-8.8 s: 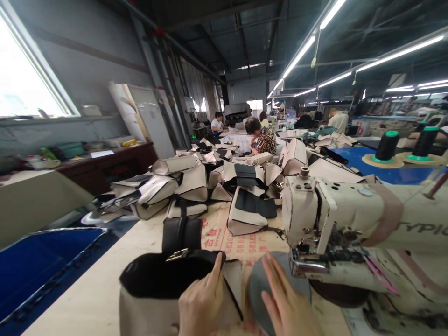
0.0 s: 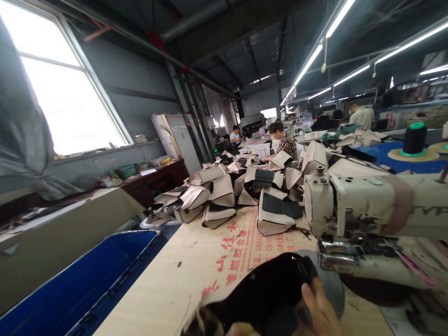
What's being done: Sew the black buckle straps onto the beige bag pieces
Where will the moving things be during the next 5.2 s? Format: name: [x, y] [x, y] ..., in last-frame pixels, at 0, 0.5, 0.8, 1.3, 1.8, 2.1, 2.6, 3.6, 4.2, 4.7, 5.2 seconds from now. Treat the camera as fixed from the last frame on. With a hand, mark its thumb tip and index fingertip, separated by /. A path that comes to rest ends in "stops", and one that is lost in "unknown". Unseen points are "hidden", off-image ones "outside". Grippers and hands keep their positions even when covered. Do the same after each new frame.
beige bag with black flap and lining: [271, 315] [290, 297] [329, 291] [314, 287] [312, 286] [314, 287] [314, 286] [318, 299] [304, 276] [301, 266] [282, 268]

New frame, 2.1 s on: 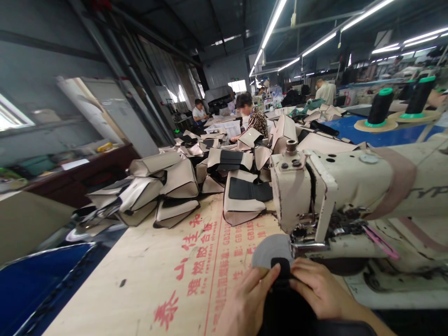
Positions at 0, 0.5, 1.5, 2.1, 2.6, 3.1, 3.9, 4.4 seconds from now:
beige bag with black flap and lining: [286, 308] [286, 307] [291, 324] [273, 293] [270, 277] [245, 291] [244, 290] [251, 284]
left hand: [265, 288]/[281, 267] [268, 286]/[285, 271] [278, 289]/[284, 277] [278, 244]/[280, 254] unknown
right hand: [291, 283]/[292, 291] [297, 277]/[287, 264] [299, 275]/[291, 278] [298, 270]/[288, 265] [297, 252]/[287, 252] unknown

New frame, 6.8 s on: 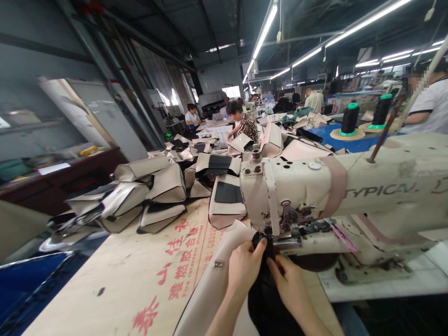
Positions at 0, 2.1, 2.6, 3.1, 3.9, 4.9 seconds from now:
beige bag with black flap and lining: [242, 289] [245, 281] [238, 278] [186, 309] outside outside
left hand: [262, 240]/[256, 260] [253, 247]/[247, 251] [232, 255]/[240, 243] [206, 314]/[217, 303] outside/[201, 330] unknown

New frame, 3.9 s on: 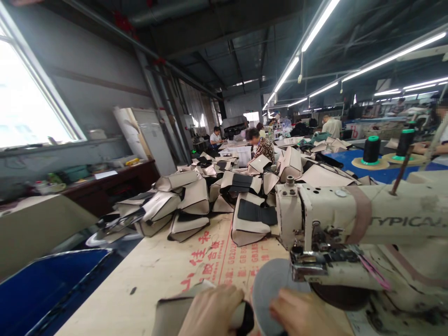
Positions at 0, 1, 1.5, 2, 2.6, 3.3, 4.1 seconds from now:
beige bag with black flap and lining: [203, 315] outside outside [290, 325] [302, 311] [299, 306] [299, 312]
right hand: [273, 307]/[273, 315] outside/[249, 305] [254, 318]/[240, 293] [316, 322]/[298, 294] [313, 300]/[300, 286] [309, 304]/[302, 304] [310, 297]/[297, 283]

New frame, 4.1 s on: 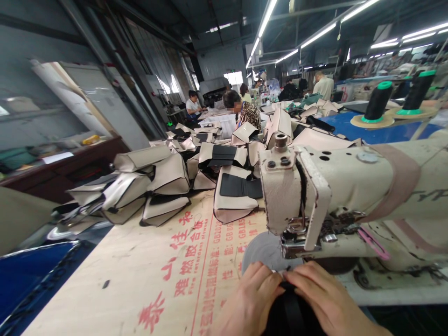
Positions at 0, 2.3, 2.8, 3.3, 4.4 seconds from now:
beige bag with black flap and lining: [290, 315] [243, 273] [223, 300] [225, 287] [220, 278]
right hand: [302, 293]/[287, 278] [294, 247]/[279, 250] [299, 254]/[281, 256] [294, 251]/[279, 255] [288, 252]/[277, 250]

